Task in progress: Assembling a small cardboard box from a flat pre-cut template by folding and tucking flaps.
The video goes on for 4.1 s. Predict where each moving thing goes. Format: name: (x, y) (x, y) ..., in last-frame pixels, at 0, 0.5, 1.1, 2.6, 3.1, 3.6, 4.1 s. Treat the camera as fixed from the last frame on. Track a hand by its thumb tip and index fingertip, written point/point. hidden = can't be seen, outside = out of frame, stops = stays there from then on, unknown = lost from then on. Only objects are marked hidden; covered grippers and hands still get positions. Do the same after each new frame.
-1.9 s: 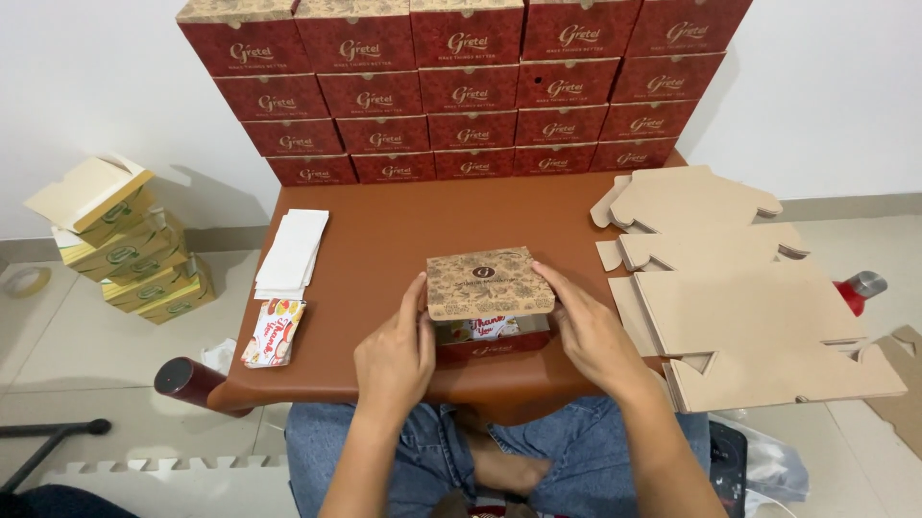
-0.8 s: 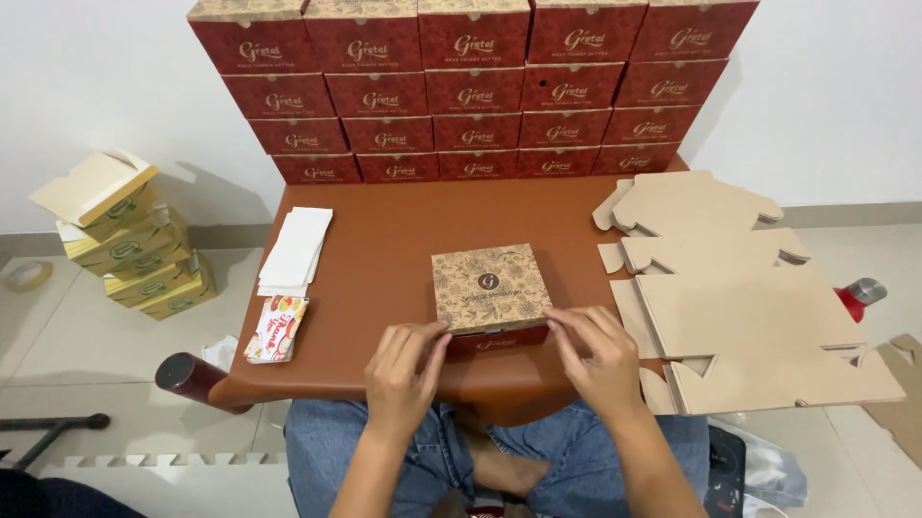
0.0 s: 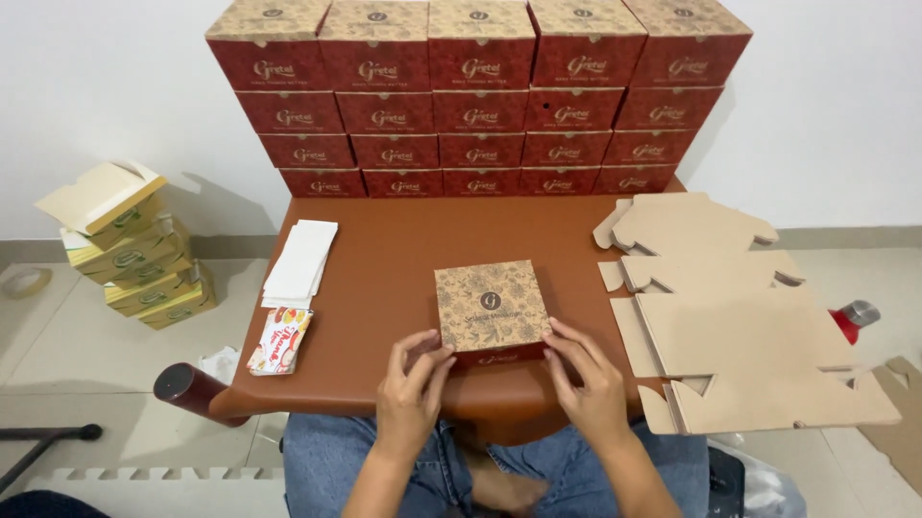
assembled red box with patterned tan lid: (491, 312) (381, 143) (291, 5) stops
pre-cut cardboard box template: (742, 317) (742, 317) (742, 317) (742, 317) (742, 317) (760, 298) (748, 279)
left hand: (450, 363)/(450, 352) (299, 179)/(292, 158) (212, 3)/outside (453, 348)/(441, 316) (457, 353)/(443, 317) (510, 357)/(499, 314) (652, 366)/(648, 315)
right hand: (550, 357)/(545, 336) (438, 178)/(428, 148) (314, 12)/outside (498, 344)/(503, 317) (521, 374)/(524, 339) (667, 304)/(660, 286) (656, 329)/(663, 289)

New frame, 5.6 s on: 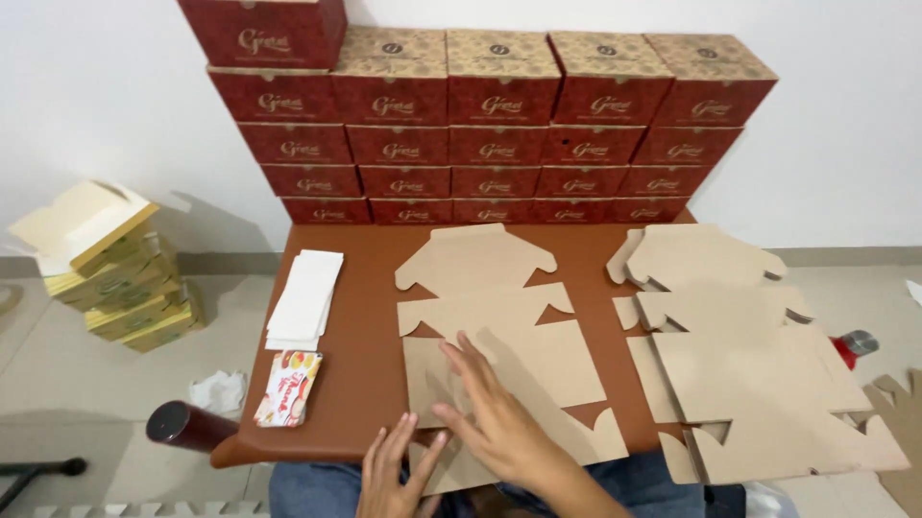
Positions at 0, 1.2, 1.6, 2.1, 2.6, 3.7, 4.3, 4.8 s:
pre-cut cardboard box template: (497, 353) (503, 328) (502, 329) (500, 377) (502, 355) (482, 393) (484, 393) (495, 390)
left hand: (444, 484)/(443, 437) (443, 394)/(444, 367) (436, 389)/(441, 368) (422, 445)/(437, 423) (433, 379)/(407, 342) (462, 406)/(448, 377) (488, 415)/(465, 363) (511, 442)/(483, 390)
right hand: (439, 406)/(444, 343) (465, 441)/(484, 372) (471, 441)/(481, 370) (603, 465)/(574, 441) (563, 380)/(597, 329) (531, 410)/(564, 358) (514, 395)/(537, 339) (503, 306)/(500, 288)

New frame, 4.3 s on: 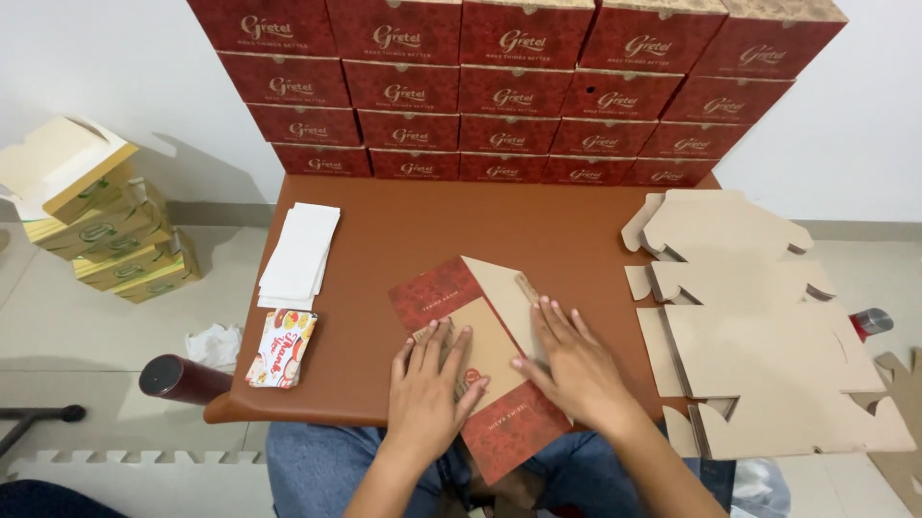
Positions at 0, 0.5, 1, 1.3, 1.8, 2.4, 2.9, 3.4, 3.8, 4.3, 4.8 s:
pre-cut cardboard box template: (483, 360) (494, 356) (490, 329) (505, 323) (511, 320) (490, 327) (508, 321) (515, 329) (519, 332) (520, 321) (498, 320)
left hand: (486, 382)/(464, 329) (509, 410)/(482, 357) (426, 396)/(393, 367) (431, 375)/(409, 356) (445, 359)/(431, 359) (366, 349)/(356, 353) (394, 351)/(378, 323) (537, 393)/(501, 324) (519, 291)/(481, 238) (479, 360)/(463, 294) (386, 360)/(343, 321)
right hand: (513, 362)/(540, 306) (506, 271)/(504, 251) (443, 353)/(422, 348) (464, 388)/(446, 368) (463, 378)/(459, 362) (583, 340)/(579, 329) (539, 389)/(531, 346) (573, 361)/(568, 316) (552, 376)/(564, 321) (558, 408)/(583, 351) (655, 397)/(617, 360)

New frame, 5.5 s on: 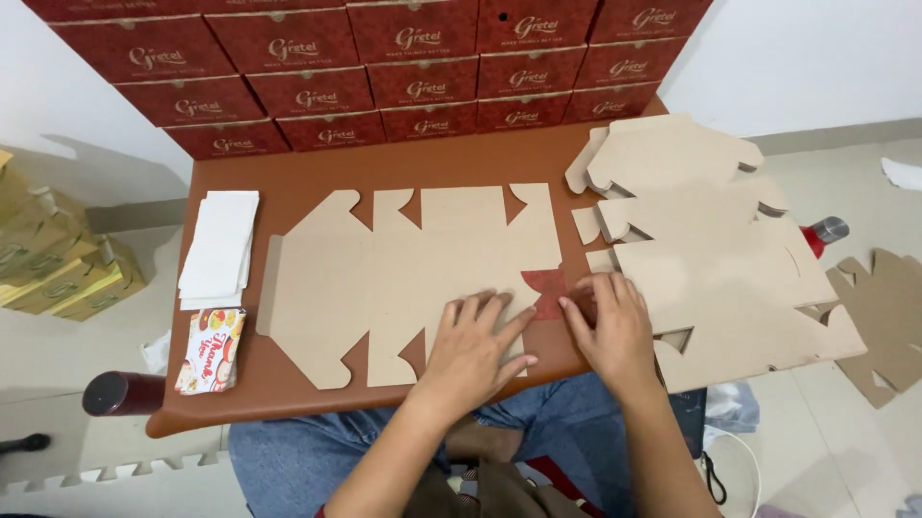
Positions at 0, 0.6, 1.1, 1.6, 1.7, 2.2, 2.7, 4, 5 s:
pre-cut cardboard box template: (425, 283) (419, 290) (400, 285) (401, 290) (402, 289) (402, 289) (398, 285) (408, 285) (419, 291)
left hand: (531, 362)/(534, 311) (448, 369)/(450, 322) (414, 327)/(393, 266) (356, 347)/(354, 323) (358, 382)/(338, 335) (364, 416)/(336, 334) (341, 386)/(329, 357) (286, 359)/(300, 328) (334, 324)/(282, 286)
right hand: (564, 302)/(575, 297) (522, 392)/(515, 320) (501, 311)/(516, 299) (402, 381)/(407, 330) (399, 431)/(390, 337) (383, 406)/(380, 335) (404, 337)/(404, 332) (325, 369)/(309, 346) (513, 400)/(502, 351)

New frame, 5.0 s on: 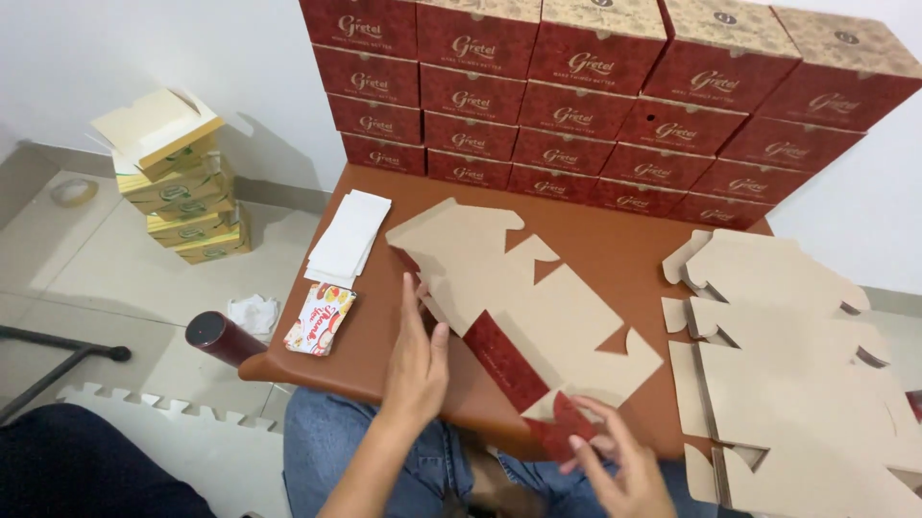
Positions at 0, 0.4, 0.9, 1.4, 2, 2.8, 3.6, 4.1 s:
pre-cut cardboard box template: (519, 317) (510, 314) (518, 305) (516, 306) (509, 309) (505, 305) (499, 310) (501, 313)
left hand: (443, 323)/(405, 278) (539, 373)/(496, 307) (536, 372)/(510, 313) (554, 392)/(512, 312) (553, 393)/(512, 311) (550, 393)/(512, 312) (554, 396)/(506, 312) (550, 395)/(507, 320)
right hand: (578, 445)/(575, 396) (611, 390)/(647, 360) (626, 413)/(599, 403) (586, 386)/(615, 355) (567, 377)/(611, 331) (570, 355)/(607, 309) (560, 365)/(554, 333) (538, 287)/(568, 245)

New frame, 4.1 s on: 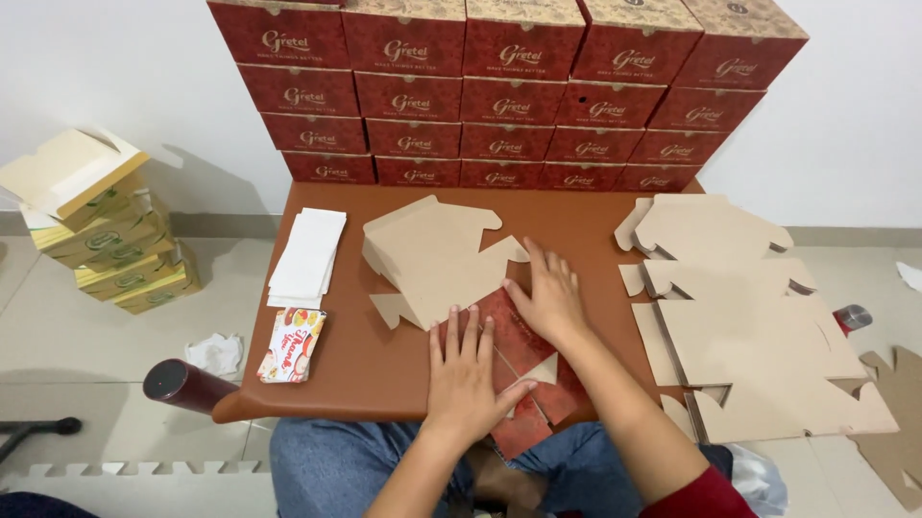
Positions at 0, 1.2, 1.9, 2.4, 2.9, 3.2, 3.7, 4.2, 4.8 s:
pre-cut cardboard box template: (478, 314) (465, 309) (464, 315) (475, 311) (477, 303) (477, 302) (465, 300) (508, 313) (502, 305)
left hand: (536, 383)/(484, 319) (539, 377)/(487, 315) (491, 364)/(472, 302) (464, 332)/(473, 304) (511, 346)/(505, 349) (510, 340)/(506, 346) (535, 357)/(537, 355) (458, 382)/(472, 372) (485, 407)/(476, 409)
right hand: (509, 283)/(531, 240) (481, 265)/(467, 241) (559, 301)/(542, 280) (544, 437)/(552, 431) (584, 376)/(585, 362) (572, 361)/(574, 348) (583, 341)/(557, 339) (629, 396)/(613, 392) (523, 377)/(522, 370)

